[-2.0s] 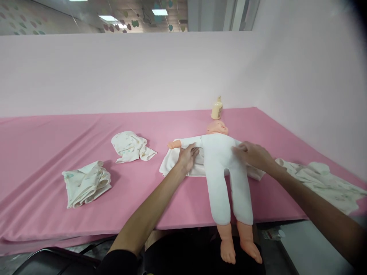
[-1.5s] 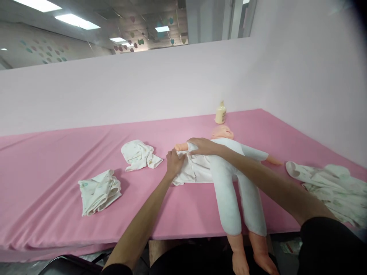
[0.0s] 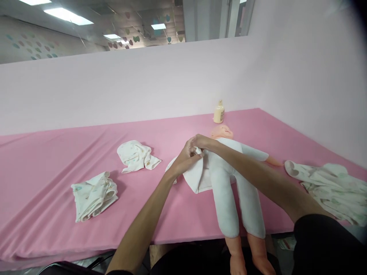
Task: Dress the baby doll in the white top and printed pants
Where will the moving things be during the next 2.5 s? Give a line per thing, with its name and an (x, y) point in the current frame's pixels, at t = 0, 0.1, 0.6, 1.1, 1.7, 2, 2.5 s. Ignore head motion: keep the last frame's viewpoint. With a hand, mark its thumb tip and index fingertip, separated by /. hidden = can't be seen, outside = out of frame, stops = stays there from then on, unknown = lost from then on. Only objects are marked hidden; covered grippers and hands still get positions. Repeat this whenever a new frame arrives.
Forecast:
baby doll with white cloth body: (228, 167) (227, 166) (232, 163) (232, 163) (230, 166) (238, 165) (242, 161)
white long-sleeved baby top: (198, 172) (199, 173) (202, 158) (211, 173) (207, 169) (207, 167) (212, 169)
left hand: (203, 154)/(194, 138) (204, 158)/(195, 141) (213, 180)/(207, 182) (209, 176)/(209, 174) (166, 164)/(168, 164) (164, 166)/(167, 163) (225, 147)/(224, 145)
right hand: (190, 143)/(193, 146) (194, 142)/(195, 144) (206, 138)/(205, 137) unknown

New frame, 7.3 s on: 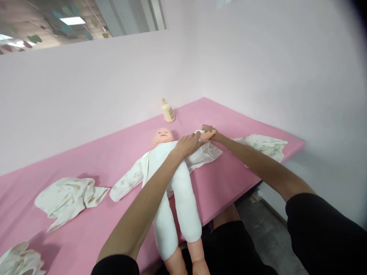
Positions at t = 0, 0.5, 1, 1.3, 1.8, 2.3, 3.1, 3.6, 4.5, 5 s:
baby doll with white cloth body: (167, 170) (167, 171) (167, 172) (169, 171) (173, 172) stops
white long-sleeved baby top: (196, 157) (197, 155) (197, 156) (197, 154) (188, 157) (184, 154) (164, 164) (173, 169) (179, 163) (180, 165)
right hand: (198, 134)/(202, 135) (208, 136)/(210, 133) (207, 132)/(206, 131) (202, 136)/(201, 135) (190, 151)/(190, 139) (202, 173)/(199, 171) (176, 175)/(180, 181) (162, 152)/(170, 145) (169, 140)/(172, 138) (170, 148)/(170, 142)

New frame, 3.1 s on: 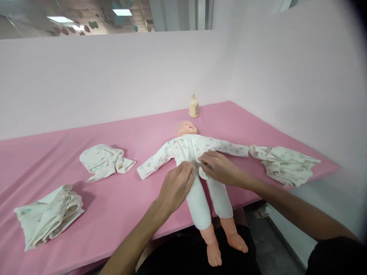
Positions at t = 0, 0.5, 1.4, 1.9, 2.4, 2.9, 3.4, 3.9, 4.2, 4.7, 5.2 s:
white long-sleeved baby top: (194, 150) (197, 157) (201, 154) (201, 156) (206, 155) (203, 154) (202, 153) (201, 153) (199, 154) (195, 151) (192, 150)
left hand: (189, 172)/(191, 174) (187, 147)/(179, 143) (175, 136)/(176, 139) (183, 136)/(183, 140) (181, 135)/(181, 140) (180, 140)/(180, 143) (179, 136)/(180, 138) (181, 136)/(182, 137) (183, 136)/(185, 139) stops
right hand: (203, 162)/(205, 168) (190, 140)/(196, 136) (197, 131)/(200, 130) (196, 138)/(196, 134) (210, 133)/(207, 132) (210, 142)/(212, 144) (199, 131)/(201, 136) (195, 131)/(195, 135) (191, 132)/(192, 137) (189, 136)/(187, 140) (188, 137)/(182, 133)

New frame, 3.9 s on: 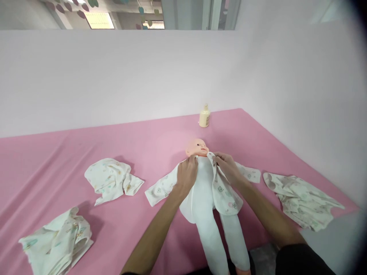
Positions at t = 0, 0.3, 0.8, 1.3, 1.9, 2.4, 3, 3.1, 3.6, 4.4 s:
white long-sleeved baby top: (218, 183) (216, 185) (211, 180) (209, 180) (205, 179) (206, 179) (212, 182) (212, 182) (209, 181) (215, 185)
left hand: (195, 159)/(195, 158) (198, 160)/(198, 161) (199, 161)/(199, 162) (198, 161)/(200, 165) (200, 163)/(203, 169) (199, 166)/(202, 165) (200, 161)/(201, 163) (200, 161)/(201, 162) (201, 161)/(203, 165) (198, 161)/(200, 162)
right hand: (213, 158)/(212, 162) (208, 160)/(209, 166) (206, 164)/(202, 167) (206, 166)/(199, 160) (206, 169)/(198, 163) (206, 166)/(202, 162) (206, 161)/(204, 167) (207, 162)/(204, 167) (207, 165)/(201, 161) (208, 161)/(207, 167)

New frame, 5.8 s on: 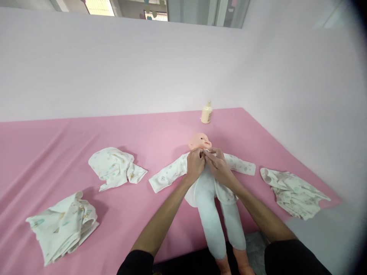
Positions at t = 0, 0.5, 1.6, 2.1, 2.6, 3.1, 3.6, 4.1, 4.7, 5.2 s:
white long-sleeved baby top: (210, 172) (205, 169) (206, 169) (206, 167) (208, 162) (208, 158) (210, 159) (209, 159) (210, 161) (211, 163)
left hand: (203, 152)/(205, 158) (204, 155)/(207, 157) (204, 153)/(206, 155) (206, 153)/(210, 154) (205, 169)/(204, 167) (189, 165)/(192, 157) (192, 164)/(195, 156) (193, 161)/(193, 158) (196, 162)/(196, 160) (204, 164)/(203, 165)
right hand: (208, 158)/(201, 151) (208, 159)/(200, 150) (212, 163)/(204, 151) (212, 163)/(204, 151) (218, 170)/(214, 168) (221, 163)/(215, 163) (224, 163)/(220, 167) (224, 163)/(223, 169) (223, 163)/(222, 168) (222, 164)/(220, 168)

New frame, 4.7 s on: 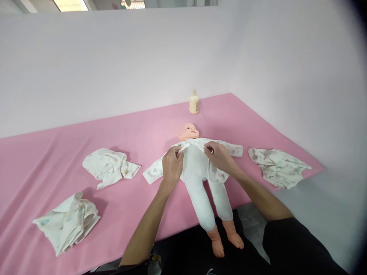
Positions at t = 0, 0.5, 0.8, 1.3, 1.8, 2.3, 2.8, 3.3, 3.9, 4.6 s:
left hand: (181, 151)/(182, 149) (189, 152)/(189, 153) (193, 153)/(196, 154) (195, 154)/(198, 154) (194, 152)/(196, 154) (193, 151)/(195, 154) (193, 151)/(195, 154) (187, 170)/(186, 163) (182, 171)/(182, 163) (177, 169)/(180, 163)
right hand: (207, 149)/(206, 153) (205, 149)/(204, 153) (202, 151)/(201, 156) (201, 152)/(196, 153) (197, 149)/(196, 151) (195, 153)/(192, 152) (200, 159)/(194, 150) (199, 170)/(199, 164) (214, 163)/(208, 160) (210, 176)/(200, 166)

